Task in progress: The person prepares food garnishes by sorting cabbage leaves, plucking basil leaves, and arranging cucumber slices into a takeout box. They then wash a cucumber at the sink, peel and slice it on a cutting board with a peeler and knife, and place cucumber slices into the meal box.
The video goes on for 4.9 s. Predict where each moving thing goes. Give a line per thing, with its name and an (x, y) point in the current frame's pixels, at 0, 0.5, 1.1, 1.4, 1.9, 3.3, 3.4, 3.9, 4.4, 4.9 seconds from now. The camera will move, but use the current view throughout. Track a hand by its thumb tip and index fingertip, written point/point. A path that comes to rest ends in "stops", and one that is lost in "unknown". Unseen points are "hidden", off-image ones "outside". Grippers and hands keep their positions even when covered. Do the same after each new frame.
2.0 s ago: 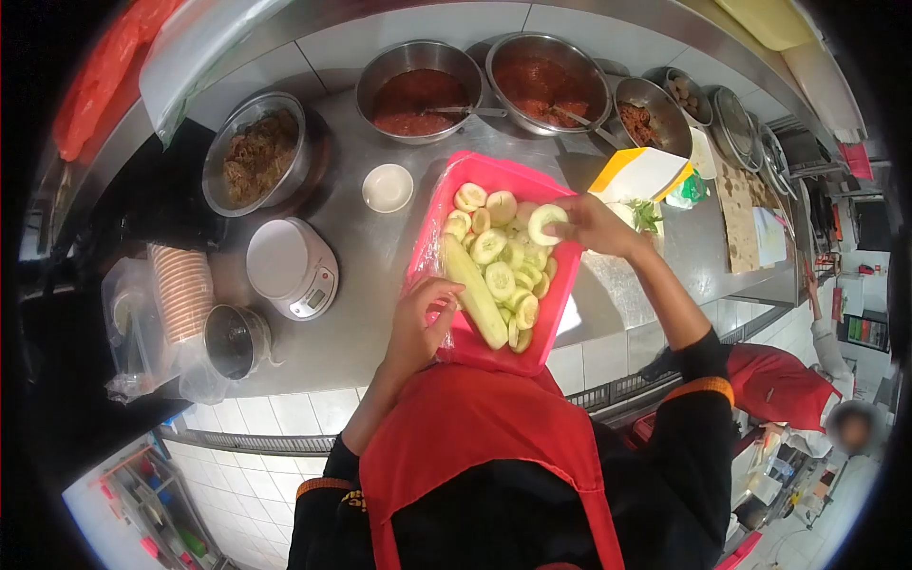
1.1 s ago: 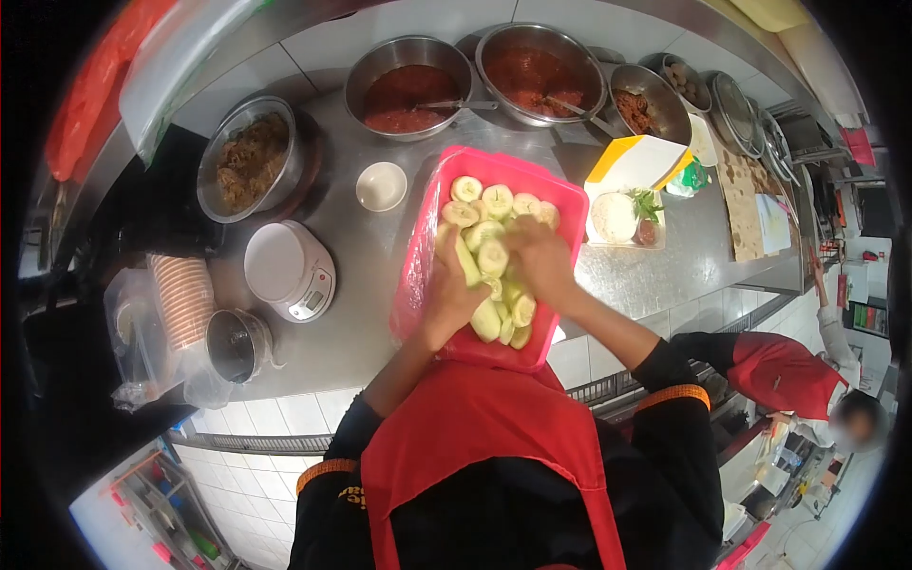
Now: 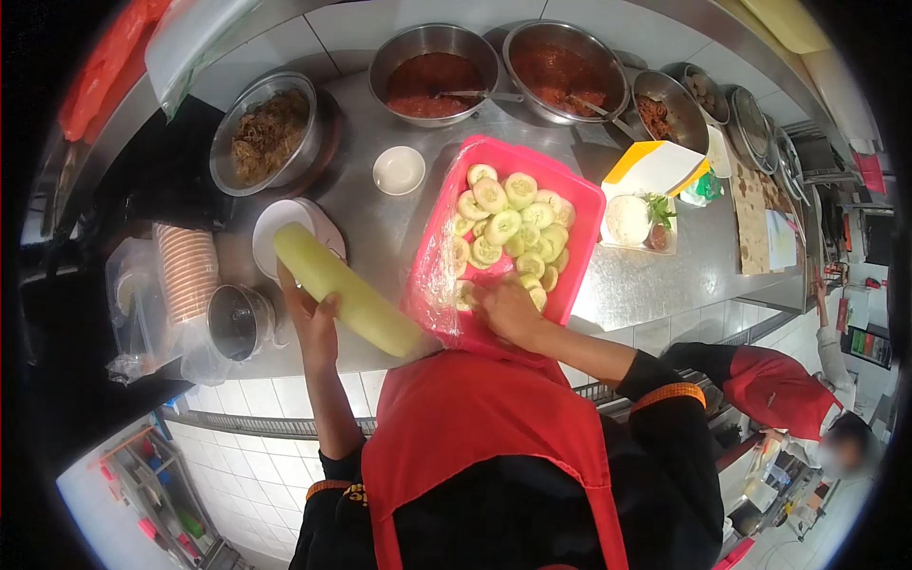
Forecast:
peeled cucumber: (346, 291) (365, 294) (399, 279) (394, 279) (395, 278) (498, 278) (511, 264) (493, 286) (476, 307) hidden
left hand: (333, 293)/(294, 245) (356, 298)/(311, 244) (358, 268)/(374, 246) (345, 267)/(366, 251) (384, 287)/(342, 250) (520, 304)/(496, 242) (515, 275)/(491, 209) (501, 387)/(521, 358) (418, 447)/(439, 441) (326, 526)/(337, 527)
right hand: (477, 305)/(479, 291) (528, 296)/(528, 273) (496, 321)/(498, 311) (508, 275)/(513, 269) (473, 351)/(466, 290) (504, 339)/(514, 299) (525, 326)/(554, 274) (562, 409)/(566, 399) (396, 497)/(406, 491) (298, 549)/(305, 549)

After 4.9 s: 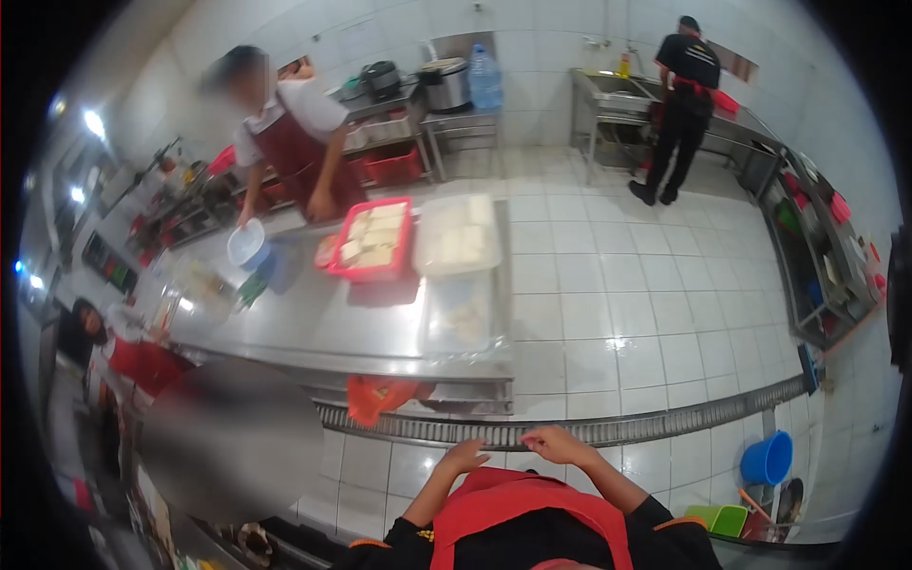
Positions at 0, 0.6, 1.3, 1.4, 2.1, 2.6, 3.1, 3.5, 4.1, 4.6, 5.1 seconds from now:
left hand: (489, 458)/(486, 440) (603, 279)/(602, 278) (552, 218)/(549, 223) (544, 203)/(545, 208) (597, 72)/(600, 74) (607, 71)/(610, 70) (602, 76)/(605, 76) (604, 68)/(606, 67) (596, 62)/(595, 65) (513, 74)/(511, 71) (390, 171)/(390, 174)
right hand: (530, 445)/(523, 438) (670, 390)/(670, 396) (642, 192)/(639, 193) (630, 167)/(627, 166) (607, 52)/(610, 48) (606, 45)/(605, 43) (602, 73)/(602, 73) (611, 58)/(610, 61) (596, 41)/(601, 38) (498, 74)/(495, 79) (412, 108)/(408, 115)

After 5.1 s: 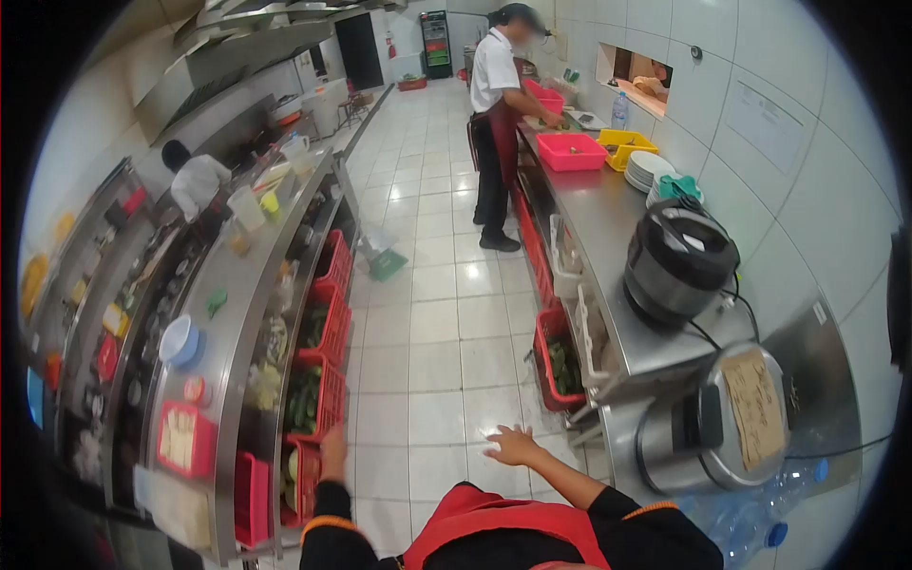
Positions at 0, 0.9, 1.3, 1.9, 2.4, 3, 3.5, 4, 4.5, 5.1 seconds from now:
left hand: (342, 431)/(340, 433) (422, 249)/(422, 251) (418, 234)/(415, 238) (466, 178)/(468, 181) (460, 184)/(461, 188) (465, 188)/(465, 192) (463, 189)/(464, 193) (457, 190)/(457, 194) (431, 187)/(431, 191) (424, 152)/(424, 156)
right hand: (484, 451)/(481, 439) (510, 160)/(525, 156) (514, 115)/(526, 117) (526, 125)/(535, 121) (538, 135)/(542, 132) (542, 143)/(544, 146) (533, 139)/(536, 138) (498, 163)/(497, 165) (490, 199)/(490, 202) (478, 190)/(478, 192)

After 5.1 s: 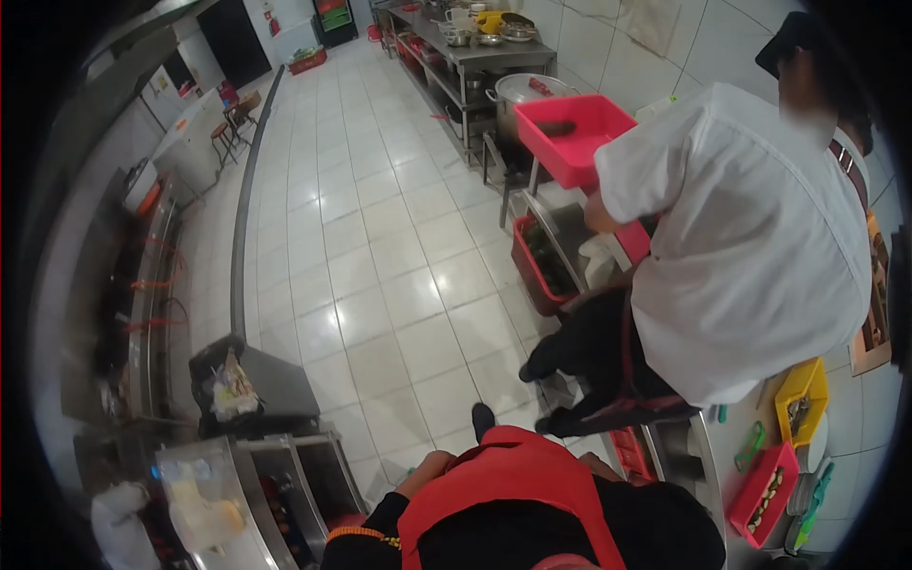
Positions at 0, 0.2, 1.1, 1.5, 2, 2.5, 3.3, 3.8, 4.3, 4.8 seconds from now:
left hand: (458, 463)/(460, 466) (429, 434)/(424, 437) (428, 228)/(423, 235) (460, 207)/(454, 214) (447, 188)/(443, 190) (470, 201)/(467, 203) (444, 229)/(448, 228) (414, 238)/(407, 237) (560, 281)/(561, 282) (564, 285)/(569, 284)
right hand: (575, 469)/(574, 471) (540, 396)/(539, 395) (486, 363)/(486, 368) (515, 232)/(514, 237) (538, 206)/(546, 209) (554, 160)/(550, 164) (418, 287)/(411, 299) (385, 286)/(384, 284) (396, 276)/(392, 277) (397, 261)/(394, 260)

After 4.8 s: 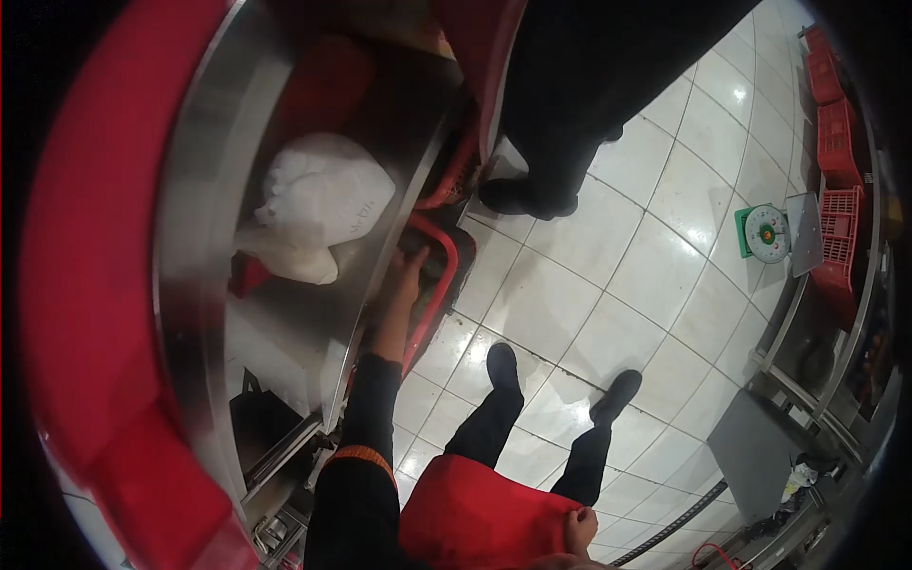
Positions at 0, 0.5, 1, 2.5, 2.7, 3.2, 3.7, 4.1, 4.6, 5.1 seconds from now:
dark green unpeeled cucumber: hidden (448, 349) (804, 493) hidden hidden hidden hidden hidden hidden hidden
left hand: (407, 255)/(399, 248) (407, 321)/(427, 319) (829, 468)/(812, 457) unknown
right hand: (577, 512)/(579, 515) (613, 500)/(615, 502) (790, 542)/(785, 504) unknown

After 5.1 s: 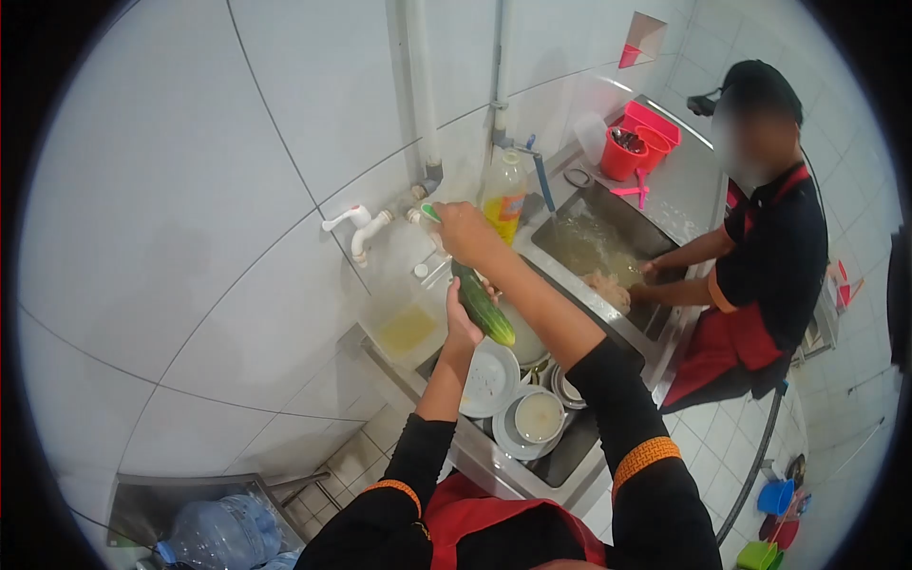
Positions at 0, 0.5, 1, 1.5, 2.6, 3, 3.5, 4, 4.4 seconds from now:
dark green unpeeled cucumber: (482, 304) (457, 277) (467, 300) (431, 268) (451, 313) (467, 304) (445, 279) (419, 264) (461, 291)
left hand: (456, 277)/(479, 280) (424, 258)/(448, 252) (430, 262)/(458, 261) (418, 257)/(432, 257) (422, 244)/(451, 253) (455, 247)/(457, 255) (436, 246)/(437, 252) (398, 235)/(413, 243) (450, 247)/(453, 257)
right hand: (440, 229)/(435, 208) (447, 216)/(431, 202) (433, 261)/(442, 250) (428, 271)/(442, 275) (425, 250)/(431, 259) (461, 287)/(462, 309) (450, 267)/(441, 289) (422, 265)/(435, 271) (472, 277)/(461, 306)

